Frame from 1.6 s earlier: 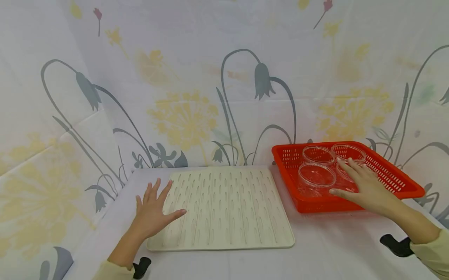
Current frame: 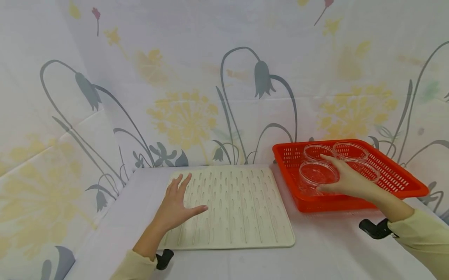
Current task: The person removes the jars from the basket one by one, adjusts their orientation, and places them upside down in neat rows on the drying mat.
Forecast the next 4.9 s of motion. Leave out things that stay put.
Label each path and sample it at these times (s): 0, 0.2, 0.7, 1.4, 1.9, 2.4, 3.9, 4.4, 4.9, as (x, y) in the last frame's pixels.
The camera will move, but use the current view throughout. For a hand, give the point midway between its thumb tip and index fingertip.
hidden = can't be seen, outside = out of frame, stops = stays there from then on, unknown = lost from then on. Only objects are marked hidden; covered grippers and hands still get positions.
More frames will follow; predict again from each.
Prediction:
clear plastic jar: (317, 182) (317, 182) (316, 181) (312, 177) (311, 170) (308, 166) (292, 160) (283, 162) (272, 166)
left hand: (201, 190) (202, 189) (204, 189) (212, 188) (217, 187) (224, 186) (236, 182) (240, 180) (245, 177)
right hand: (319, 171) (319, 171) (322, 174) (318, 169) (314, 160) (312, 154) (292, 149) (282, 153) (272, 159)

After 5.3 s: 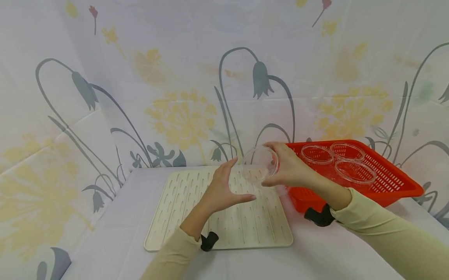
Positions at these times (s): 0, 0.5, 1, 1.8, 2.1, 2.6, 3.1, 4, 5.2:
clear plastic jar: (262, 169) (256, 171) (254, 173) (253, 170) (252, 170) (251, 171) (253, 169) (252, 168) (246, 164)
left hand: (247, 176) (251, 175) (255, 175) (246, 169) (241, 168) (237, 167) (238, 170) (240, 179) (237, 181)
right hand: (265, 164) (260, 168) (257, 173) (269, 161) (275, 161) (275, 168) (273, 163) (275, 153) (262, 155)

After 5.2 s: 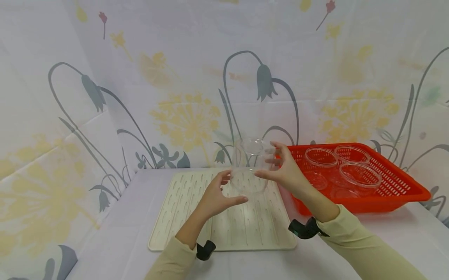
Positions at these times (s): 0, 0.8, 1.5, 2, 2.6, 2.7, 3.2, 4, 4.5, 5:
clear plastic jar: (250, 166) (246, 164) (241, 165) (236, 168) (230, 171) (228, 171) (222, 173) (205, 173) (197, 172) (197, 169)
left hand: (241, 183) (220, 189) (201, 200) (188, 207) (173, 212) (170, 213) (158, 225) stops
right hand: (265, 157) (258, 156) (251, 158) (246, 159) (239, 163) (238, 163) (232, 166) (212, 169) (203, 167) (203, 165)

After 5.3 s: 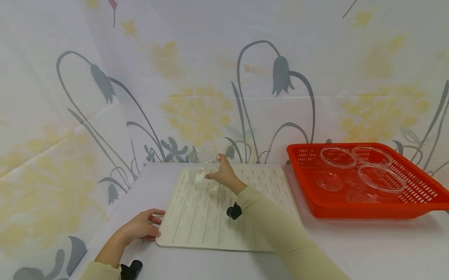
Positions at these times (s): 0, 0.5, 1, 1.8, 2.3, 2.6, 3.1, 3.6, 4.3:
right hand: (215, 163) (215, 172) (214, 177) (233, 175) (248, 170) (258, 166) (272, 160) (289, 150) (312, 145)

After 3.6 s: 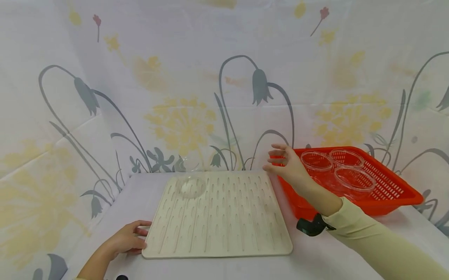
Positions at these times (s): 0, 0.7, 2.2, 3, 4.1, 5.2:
clear plastic jar: (314, 170) (314, 170) (314, 170) (299, 172) (295, 168) (296, 161)
right hand: (270, 155) (290, 149) (315, 142) (309, 155) (299, 163) (302, 157)

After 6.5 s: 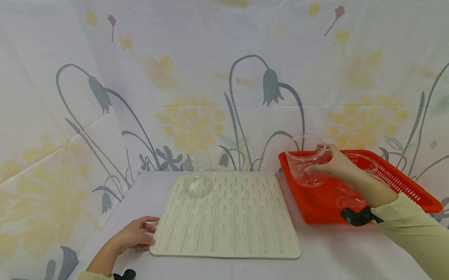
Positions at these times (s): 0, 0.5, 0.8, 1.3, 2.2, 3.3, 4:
clear plastic jar: (307, 160) (305, 161) (302, 162) (297, 163) (285, 168) (273, 177) (264, 185)
left hand: (160, 230) (170, 220) (180, 215) (191, 206) (212, 198) (233, 192) (243, 193)
right hand: (312, 157) (310, 156) (307, 158) (302, 159) (291, 165) (281, 174) (272, 183)

